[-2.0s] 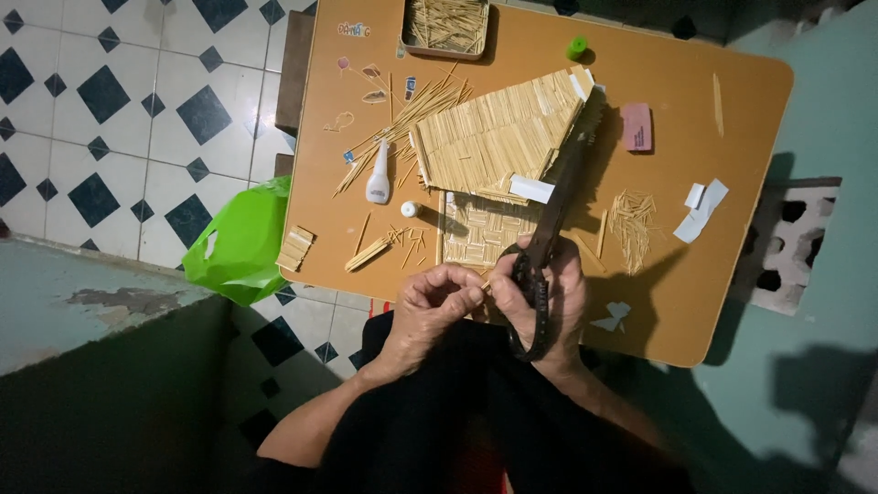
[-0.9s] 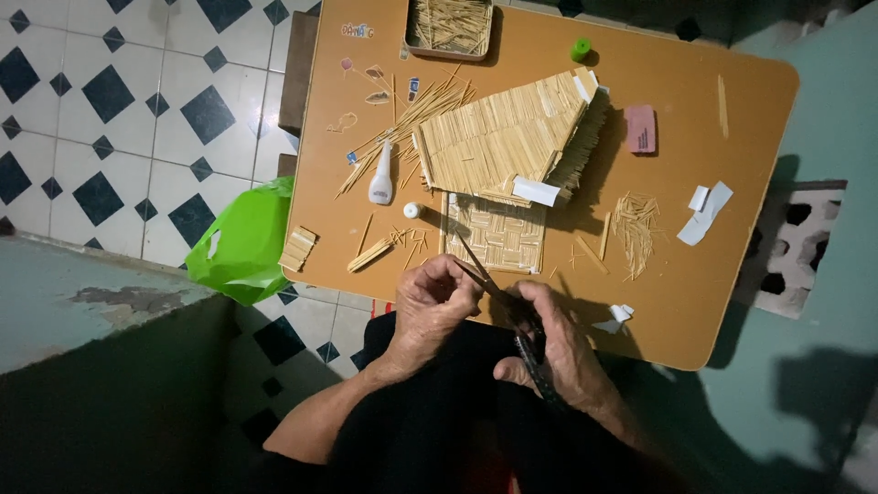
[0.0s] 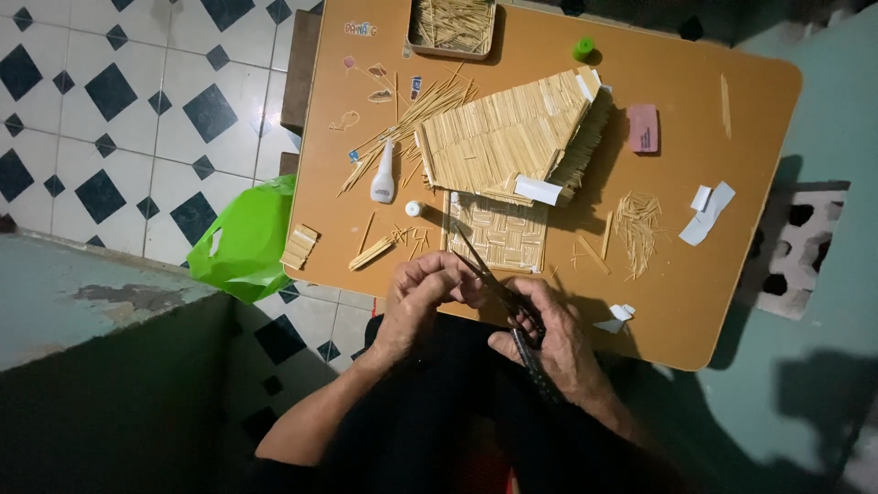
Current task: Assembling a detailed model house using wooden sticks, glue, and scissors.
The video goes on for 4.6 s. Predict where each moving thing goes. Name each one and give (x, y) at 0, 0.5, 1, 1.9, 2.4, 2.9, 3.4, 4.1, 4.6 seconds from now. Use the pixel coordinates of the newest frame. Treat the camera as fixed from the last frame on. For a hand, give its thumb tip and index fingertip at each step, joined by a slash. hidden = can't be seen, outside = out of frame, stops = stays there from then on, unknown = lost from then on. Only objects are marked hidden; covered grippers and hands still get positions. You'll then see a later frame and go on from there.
large black scissors: (510, 307) (506, 307) (510, 309) (509, 306) (509, 304) (528, 306) (607, 315) (655, 285) (641, 286)
short thin wooden stick: (469, 279) (473, 278) (481, 281) (470, 279) (477, 278) (499, 280) hidden hidden hidden
left hand: (465, 269)/(476, 270) (473, 271)/(472, 276) (478, 277)/(477, 276) (461, 277)/(473, 269) (482, 278)/(478, 277) (513, 280)/(507, 288) (603, 293)/(587, 310) (457, 194)/(461, 206) (467, 162)/(465, 162)
right hand: (491, 330)/(507, 287) (488, 333)/(506, 291) (491, 350)/(511, 285) (487, 336)/(507, 289) (485, 334)/(509, 283) (498, 341)/(528, 283) (571, 318)/(591, 310) (626, 301)/(657, 281) (612, 306)/(646, 278)

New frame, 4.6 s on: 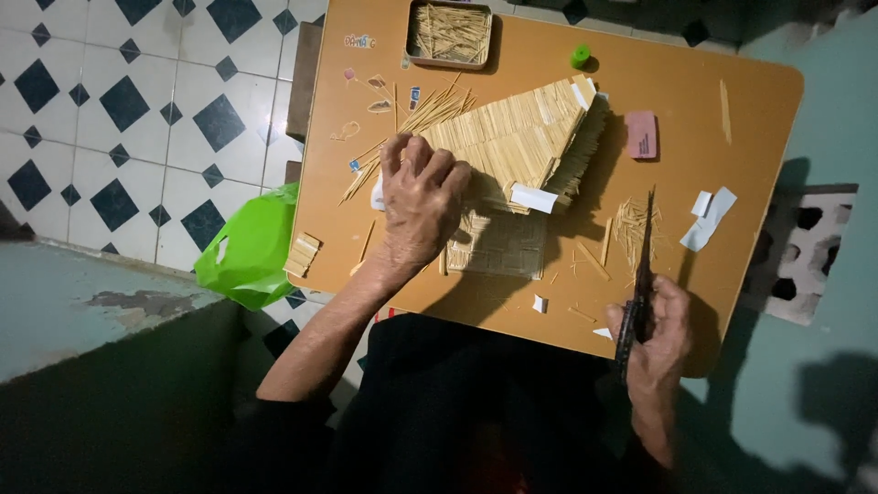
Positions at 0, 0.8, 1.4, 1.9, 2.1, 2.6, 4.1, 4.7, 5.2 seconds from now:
large black scissors: (641, 291) (641, 289) (651, 294) (546, 327) (520, 323) (513, 320) (525, 311) (480, 281) (471, 270)
short thin wooden stick: hidden hidden hidden hidden hidden hidden (395, 270) (445, 304) (442, 298)
left hand: (464, 169)/(462, 169) (447, 162)/(458, 166) (403, 178)/(412, 174) (375, 270)/(374, 272) (406, 265)/(403, 265) (414, 241)/(420, 240) (392, 270)/(397, 270) (436, 300)/(436, 298) (430, 300)/(434, 294)
right hand: (612, 312)/(646, 283) (612, 308)/(646, 280) (615, 312)/(646, 288) (527, 342)/(554, 310) (510, 345)/(529, 312) (506, 351)/(520, 308) (510, 341)/(533, 301) (449, 302)/(476, 273) (452, 285)/(468, 256)

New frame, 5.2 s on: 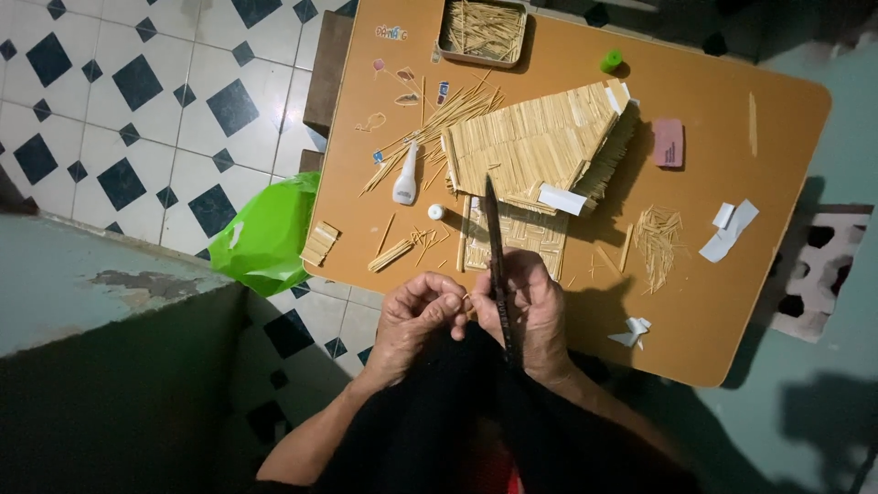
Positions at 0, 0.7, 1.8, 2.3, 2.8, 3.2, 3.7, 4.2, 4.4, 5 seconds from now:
large black scissors: (498, 270) (500, 262) (510, 279) (532, 269) (541, 267) (545, 268) (549, 262) (551, 262) (552, 264) (556, 288)
short thin wooden stick: (468, 296) (467, 292) (480, 300) (490, 298) (495, 296) (503, 294) (504, 290) (505, 289) stops
left hand: (457, 298)/(460, 292) (463, 294)/(460, 292) (485, 304)/(481, 307) (488, 298)/(487, 302) (495, 294)/(495, 296) (507, 294)/(503, 294) (511, 291)/(506, 291) stops
right hand: (478, 284)/(496, 256) (472, 290)/(491, 253) (486, 298)/(508, 266) (491, 297)/(513, 264) (507, 291)/(532, 258) (509, 288)/(534, 256) (509, 288)/(536, 253) (510, 290)/(537, 251) (511, 292)/(538, 256) (518, 326)/(541, 278)

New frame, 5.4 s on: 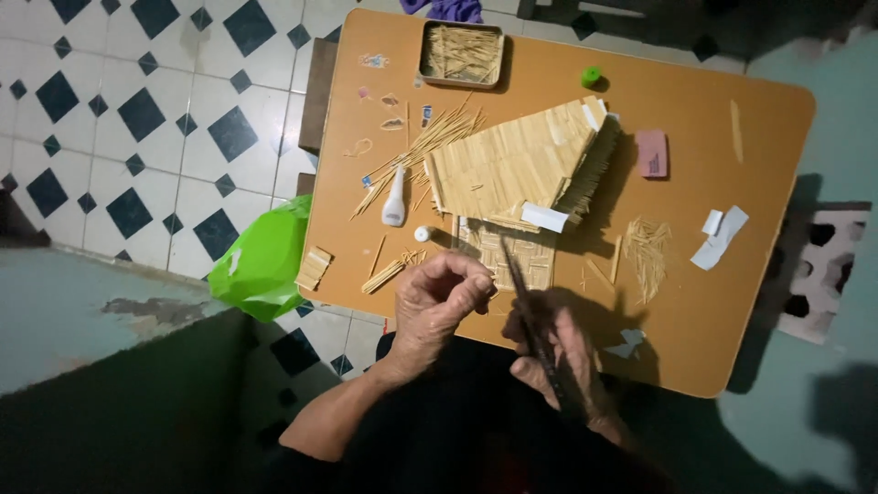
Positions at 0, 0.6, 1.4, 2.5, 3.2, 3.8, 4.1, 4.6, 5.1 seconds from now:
large black scissors: (532, 327) (517, 317) (522, 313) (521, 316) (549, 321) (543, 312) stops
short thin wooden stick: (492, 283) (496, 283) (493, 278) (496, 288) (535, 292) (522, 296) (526, 296) (522, 282) (521, 284)
left hand: (484, 283)/(486, 283) (490, 281)/(490, 290) (470, 276)/(497, 276) (501, 278)/(495, 279) (526, 287)/(530, 292) (521, 284)/(522, 291) (519, 286)/(520, 293) (517, 283)/(523, 277) (517, 282)/(516, 286)
right hand: (509, 365)/(519, 308) (501, 369)/(512, 304) (495, 340)/(514, 318) (490, 353)/(524, 300) (517, 355)/(545, 314) (513, 344)/(558, 297) (522, 345)/(554, 306) (523, 337)/(541, 312) (521, 343)/(550, 307)

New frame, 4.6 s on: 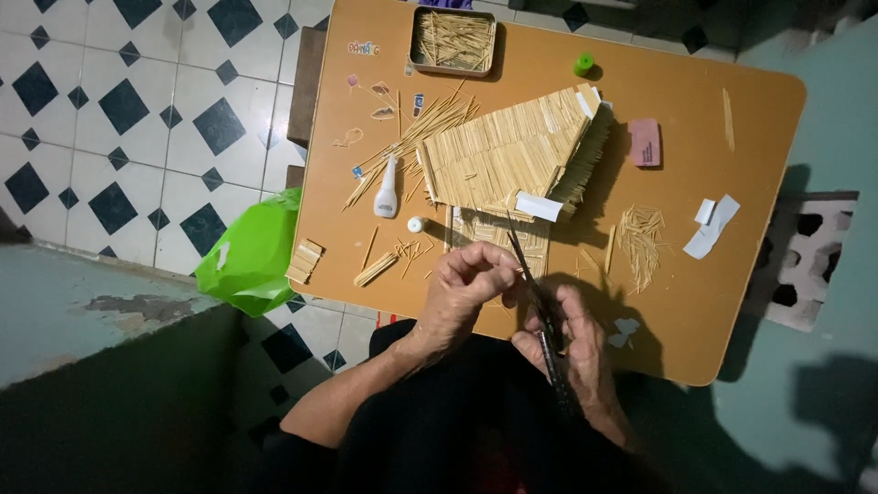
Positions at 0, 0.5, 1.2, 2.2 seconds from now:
short thin wooden stick: (517, 272) (517, 273) (506, 282) (538, 287)
left hand: (513, 273)/(519, 267) (512, 272)/(511, 276) (505, 280)/(512, 275) (532, 279)/(536, 282)
right hand: (518, 328)/(536, 302) (516, 334)/(545, 297) (507, 337)/(540, 288) (525, 334)/(558, 295)

